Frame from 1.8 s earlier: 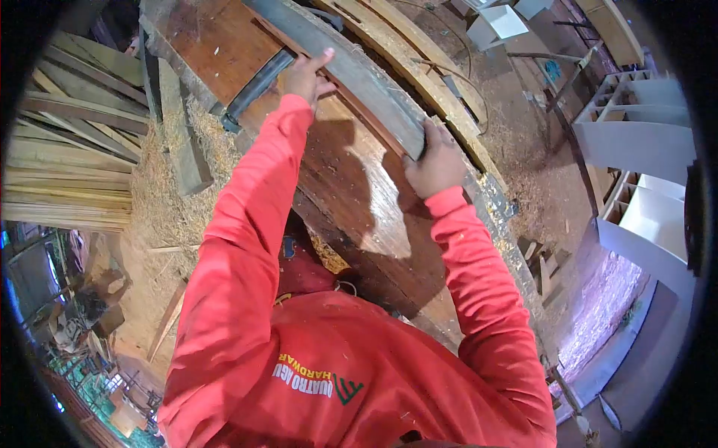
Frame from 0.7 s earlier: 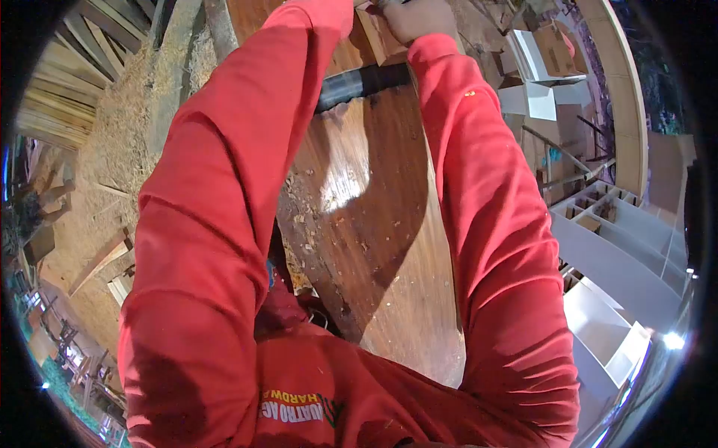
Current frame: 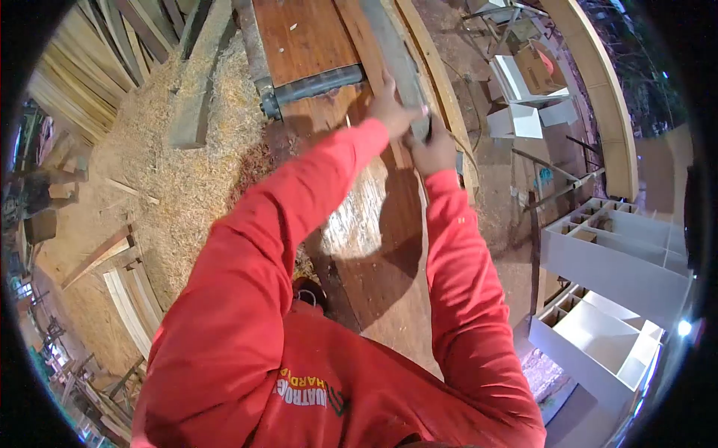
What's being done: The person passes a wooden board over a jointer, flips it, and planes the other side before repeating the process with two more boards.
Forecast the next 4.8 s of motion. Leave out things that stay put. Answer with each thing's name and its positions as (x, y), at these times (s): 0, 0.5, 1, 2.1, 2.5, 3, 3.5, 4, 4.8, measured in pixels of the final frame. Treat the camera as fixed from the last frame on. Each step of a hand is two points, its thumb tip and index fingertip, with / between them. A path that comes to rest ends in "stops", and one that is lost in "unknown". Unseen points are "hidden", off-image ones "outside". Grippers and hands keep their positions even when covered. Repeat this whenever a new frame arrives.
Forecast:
reddish wooden board with gray edge: (385, 50) (434, 195) (414, 120) outside (364, 3) (429, 167) (425, 152) (394, 68) (433, 182)
left hand: (423, 110)/(380, 75) (449, 211)/(415, 164) (421, 104)/(403, 82) (370, 4)/(358, 6) (403, 65)/(379, 63) (436, 160)/(409, 131) (429, 135)/(419, 127) (385, 24)/(375, 26) (444, 187)/(434, 178)
right hand: (406, 136)/(430, 114) (450, 316)/(473, 289) (435, 231)/(459, 202) (362, 7)/(376, 7) (395, 65)/(405, 66) (442, 280)/(468, 253) (442, 272)/(471, 244) (409, 150)/(438, 128) (446, 304)/(473, 278)

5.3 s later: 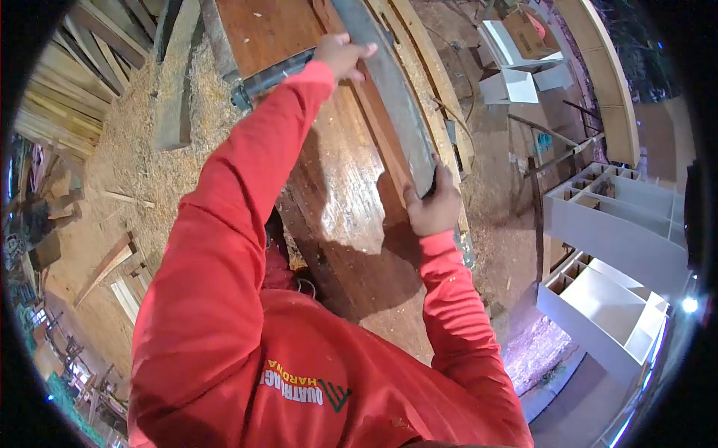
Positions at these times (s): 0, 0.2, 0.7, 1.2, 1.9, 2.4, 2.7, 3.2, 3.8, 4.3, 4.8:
reddish wooden board with gray edge: (383, 84) (365, 50) (347, 20) outside (403, 163) (404, 143) (377, 72) (353, 27) (343, 12) (335, 1) (381, 115)
left hand: (374, 46)/(367, 46) (346, 1)/(339, 8) unknown
right hand: (410, 188)/(437, 157) (387, 126)/(416, 100) unknown

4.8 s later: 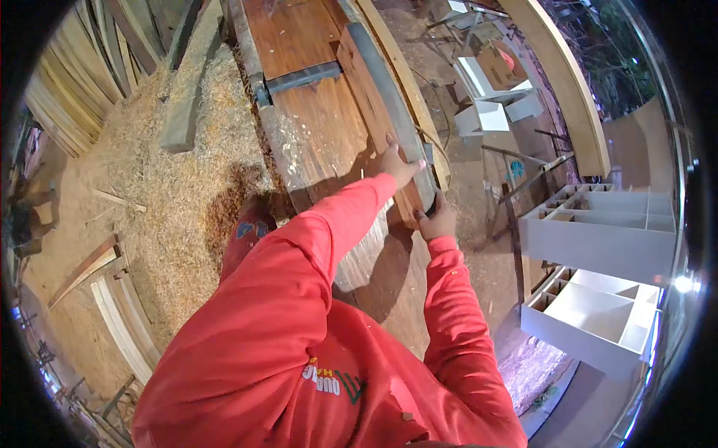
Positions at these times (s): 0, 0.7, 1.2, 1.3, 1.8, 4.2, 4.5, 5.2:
reddish wooden board with gray edge: (379, 106) (407, 149) (400, 110) (401, 110) (388, 92) hidden outside (230, 45)
left hand: (423, 164)/(383, 134) (411, 128)/(401, 128) (387, 87)/(382, 88) (385, 82)/(381, 83) (367, 53)/(363, 56) unknown
right hand: (418, 212)/(436, 191) (426, 241)/(451, 219) (421, 198)/(439, 182) (421, 195)/(436, 180) (413, 159)/(423, 147) unknown

